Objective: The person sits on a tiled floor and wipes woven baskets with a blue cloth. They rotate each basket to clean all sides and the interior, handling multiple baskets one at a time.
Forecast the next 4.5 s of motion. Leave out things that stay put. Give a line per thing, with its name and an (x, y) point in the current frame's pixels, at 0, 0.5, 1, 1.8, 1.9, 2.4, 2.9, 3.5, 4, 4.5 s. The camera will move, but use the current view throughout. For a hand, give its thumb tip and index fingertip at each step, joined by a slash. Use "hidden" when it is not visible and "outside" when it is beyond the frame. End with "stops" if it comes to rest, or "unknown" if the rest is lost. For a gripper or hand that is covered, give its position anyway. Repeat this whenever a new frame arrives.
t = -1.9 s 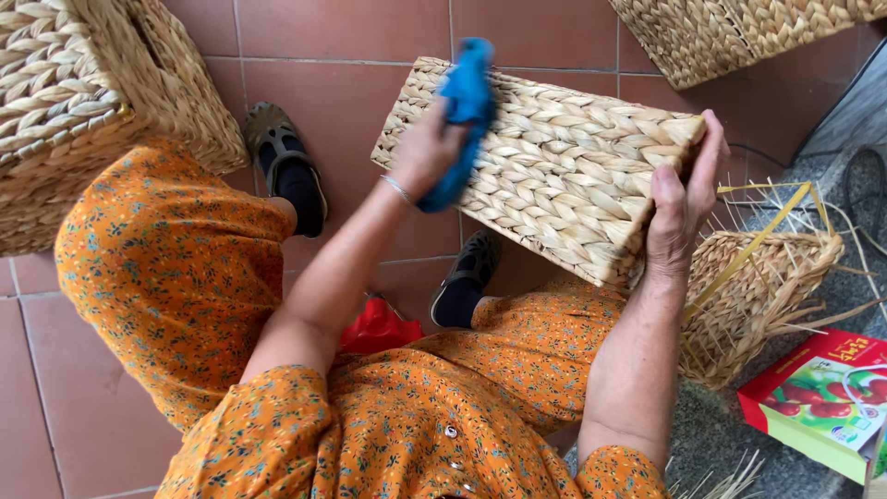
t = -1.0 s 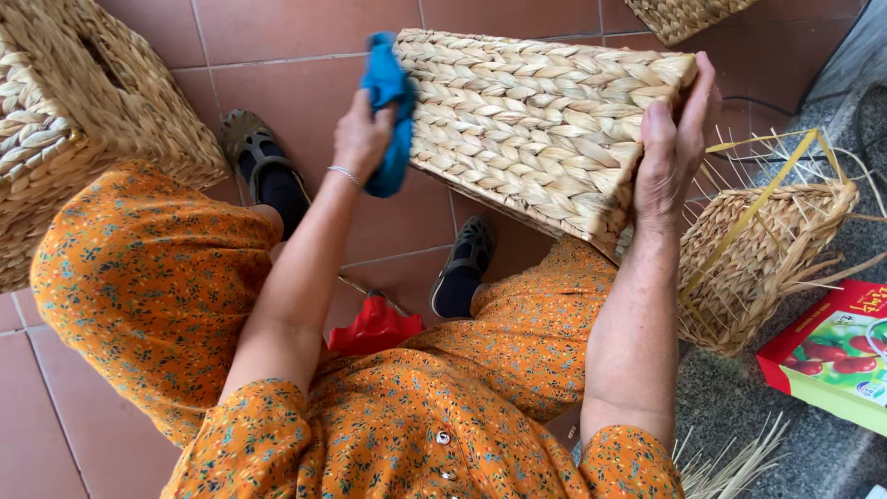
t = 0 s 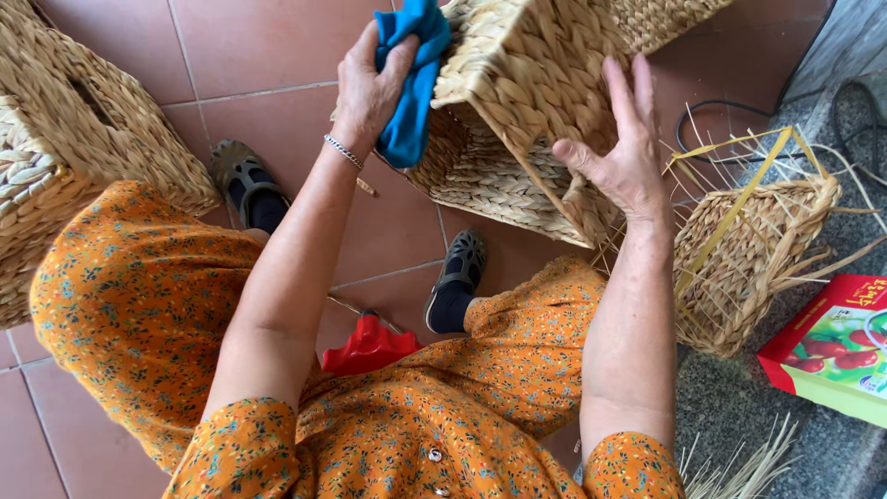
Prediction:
blue cloth: (412, 76) (365, 49) (493, 109) (468, 176) (435, 181) (439, 151) (367, 141) (565, 168) (422, 202) (391, 130)
rectangular woven basket: (510, 118) (481, 75) (451, 37) (462, 65) (457, 68) (444, 71) (508, 96) (523, 122) (530, 135) (534, 133)
left hand: (408, 42)/(400, 32) (372, 60)/(343, 36) (468, 153)/(469, 120) (465, 200)/(454, 169) (436, 185)/(424, 159) (453, 174)/(439, 145) (362, 124)/(356, 120) (537, 214)/(559, 176) (422, 224)/(421, 202) (392, 93)/(369, 69)
right hand: (557, 155)/(612, 60) (505, 103)/(571, 32) (504, 70)/outside (513, 55)/outside (489, 74)/(530, 7) (473, 101)/(490, 7) (623, 59)/(643, 19) (645, 122)/(669, 88) (644, 116)/(662, 80) (652, 127)/(665, 90)

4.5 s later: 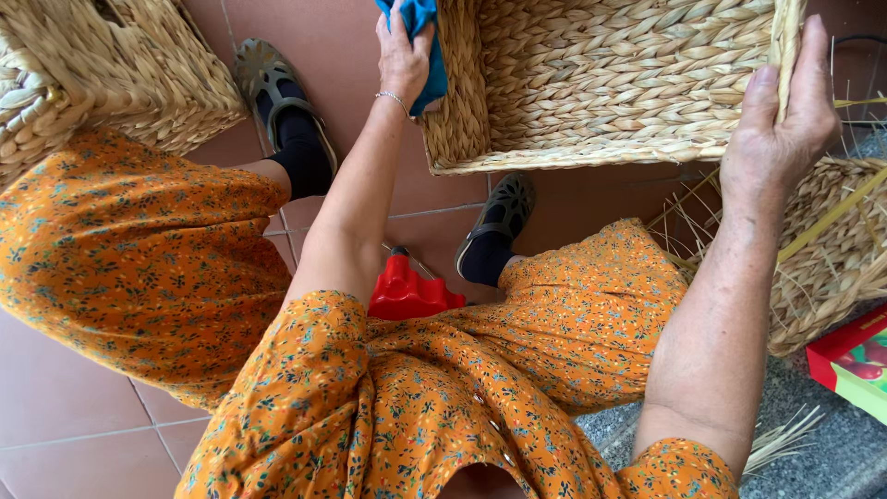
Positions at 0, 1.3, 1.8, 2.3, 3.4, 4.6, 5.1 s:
blue cloth: (423, 49) outside outside outside (484, 151) hidden (438, 132)
rectangular woven basket: (603, 72) (602, 27) (584, 29) (594, 64) (591, 110) (592, 97) (581, 98)
right hand: (768, 85)/(808, 33) (745, 77)/(794, 23) (742, 72)/(798, 9) (742, 91)/(790, 39) (755, 93)/(747, 85) (730, 104)/(768, 53) (733, 94)/(771, 45)

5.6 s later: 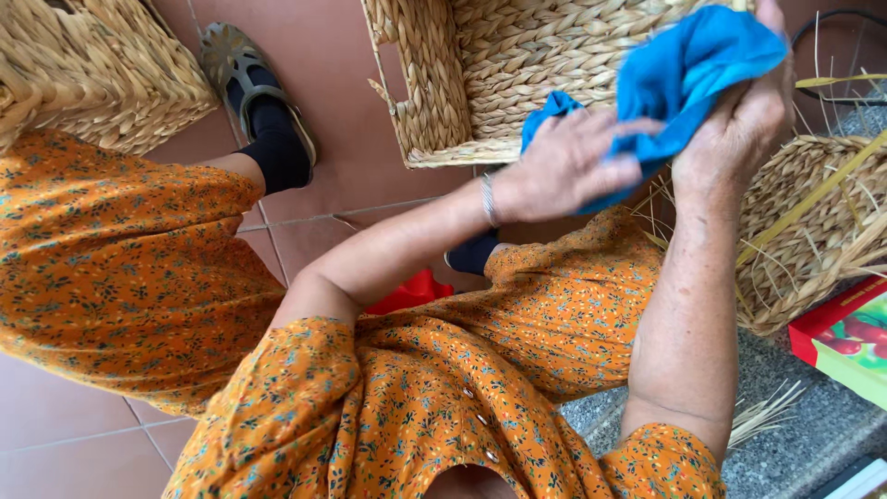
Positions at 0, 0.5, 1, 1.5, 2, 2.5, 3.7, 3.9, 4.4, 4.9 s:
blue cloth: (665, 94) (458, 128) (627, 110) (457, 125) (552, 88) outside (408, 126) outside outside outside
rectangular woven basket: (554, 62) (562, 72) (547, 70) (552, 68) (541, 37) outside outside outside outside outside
left hand: (609, 159)/(624, 123) (455, 174)/(450, 145) (609, 185)/(617, 129) (466, 153)/(456, 133) (548, 165)/(541, 120) outside (427, 138)/(418, 117) (442, 5)/outside outside outside
right hand: (751, 49)/(768, 6) (747, 52)/(754, 15) (809, 79)/(759, 6) (825, 65)/outside (717, 41)/outside (647, 47)/outside (622, 74)/outside (617, 67)/outside (635, 87)/outside (635, 96)/outside

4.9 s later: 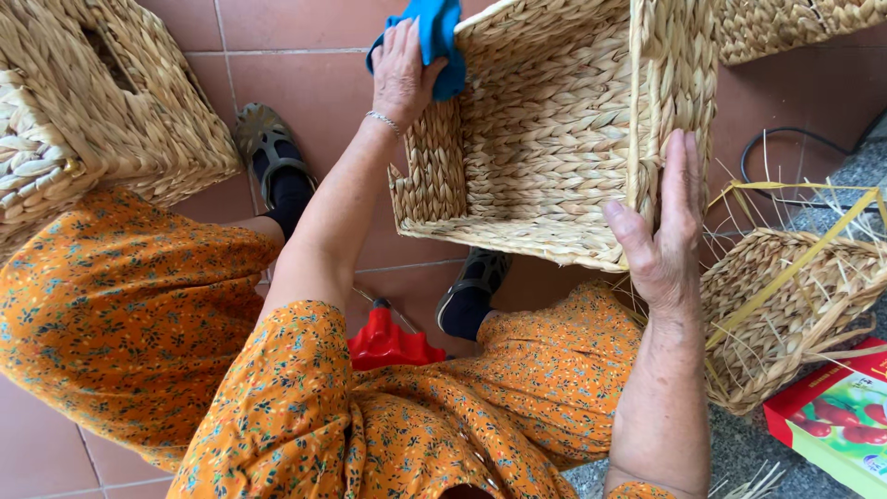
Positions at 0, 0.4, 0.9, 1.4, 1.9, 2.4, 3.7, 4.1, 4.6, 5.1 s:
blue cloth: (435, 44) (371, 111) (421, 183) (420, 133) (461, 196) (507, 215) (434, 221) (403, 237) (295, 196) (573, 184)
rectangular woven basket: (552, 128) (547, 145) (545, 153) (544, 164) (539, 168) (533, 171) (511, 165) (481, 170) (457, 177) (433, 167)
left hand: (454, 52)/outside (382, 115)/(371, 81) (416, 186)/(424, 171) (424, 174)/(434, 154) (466, 183)/(468, 180) (509, 261)/(508, 223) (439, 258)/(434, 222) (409, 270)/(403, 242) (316, 204)/(279, 160) (406, 203)/(380, 136)
right hand: (611, 207)/(677, 135) (611, 202)/(675, 130) (609, 199)/(675, 129) (603, 202)/(671, 135) (596, 193)/(661, 117) (598, 185)/(665, 112) (550, 210)/(566, 157) (475, 237)/(486, 184) (470, 236)/(494, 174) (569, 245)/(616, 160)

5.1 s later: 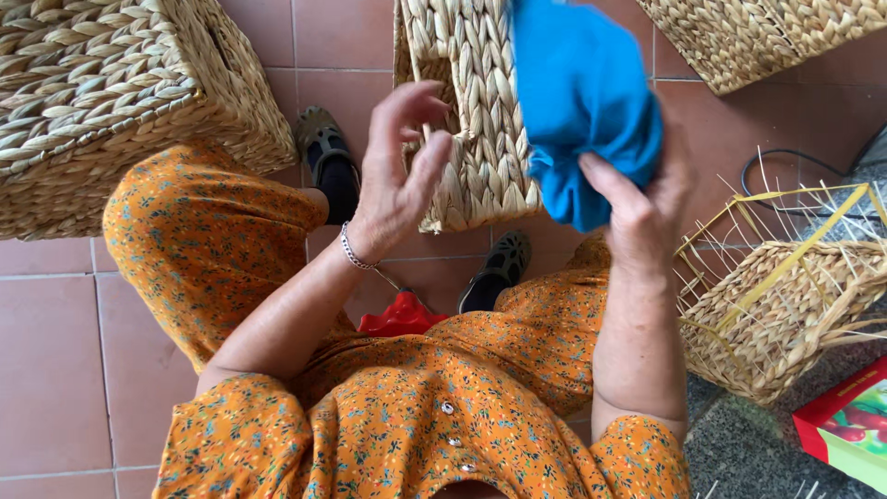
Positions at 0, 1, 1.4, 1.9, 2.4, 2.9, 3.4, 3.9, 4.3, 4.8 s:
blue cloth: (585, 114) (529, 198) (512, 224) (431, 156) (491, 202) (540, 171) (436, 129) (406, 111) (534, 134) (403, 157)
rectangular woven basket: (478, 104) (484, 115) (491, 108) (357, 146) (346, 155) (413, 159) (446, 151) (455, 148) (443, 147) (457, 136)
left hand: (453, 143)/(437, 93) (469, 193)/(473, 176) (443, 184)/(454, 166) (236, 171)/(259, 166) (220, 177)/(231, 168) (304, 184)/(308, 177) (389, 199)/(349, 136) (398, 210)/(351, 135) (399, 209)/(353, 135) (382, 140)/(357, 90)

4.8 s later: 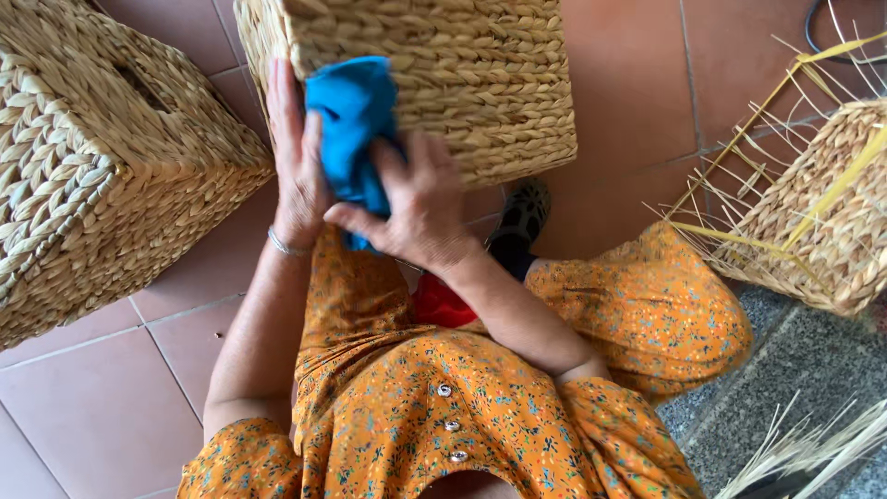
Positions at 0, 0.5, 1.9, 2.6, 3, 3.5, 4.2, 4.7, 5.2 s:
blue cloth: (353, 136) (564, 124) outside (345, 75) (582, 94) (375, 100) (482, 14) outside outside
rectangular woven basket: (416, 83) (407, 93) (405, 61) (413, 53) (413, 69) (414, 55) (406, 51) (401, 40) (391, 41)
left hand: (329, 119)/(281, 65) (326, 115)/(272, 59) (356, 131)/(291, 65) (358, 98)/(321, 50) (353, 104)/(302, 44) (324, 97)/(299, 47) (340, 101)/(306, 49) (363, 86)/(318, 33) (378, 97)/(316, 29)
right hand: (353, 198)/(393, 146) (551, 121)/(571, 117) (456, 16)/outside (381, 126)/(379, 83) (569, 101)/(590, 92) (400, 131)/(410, 90) (490, 63)/(507, 49) (393, 28)/(412, 2) outside

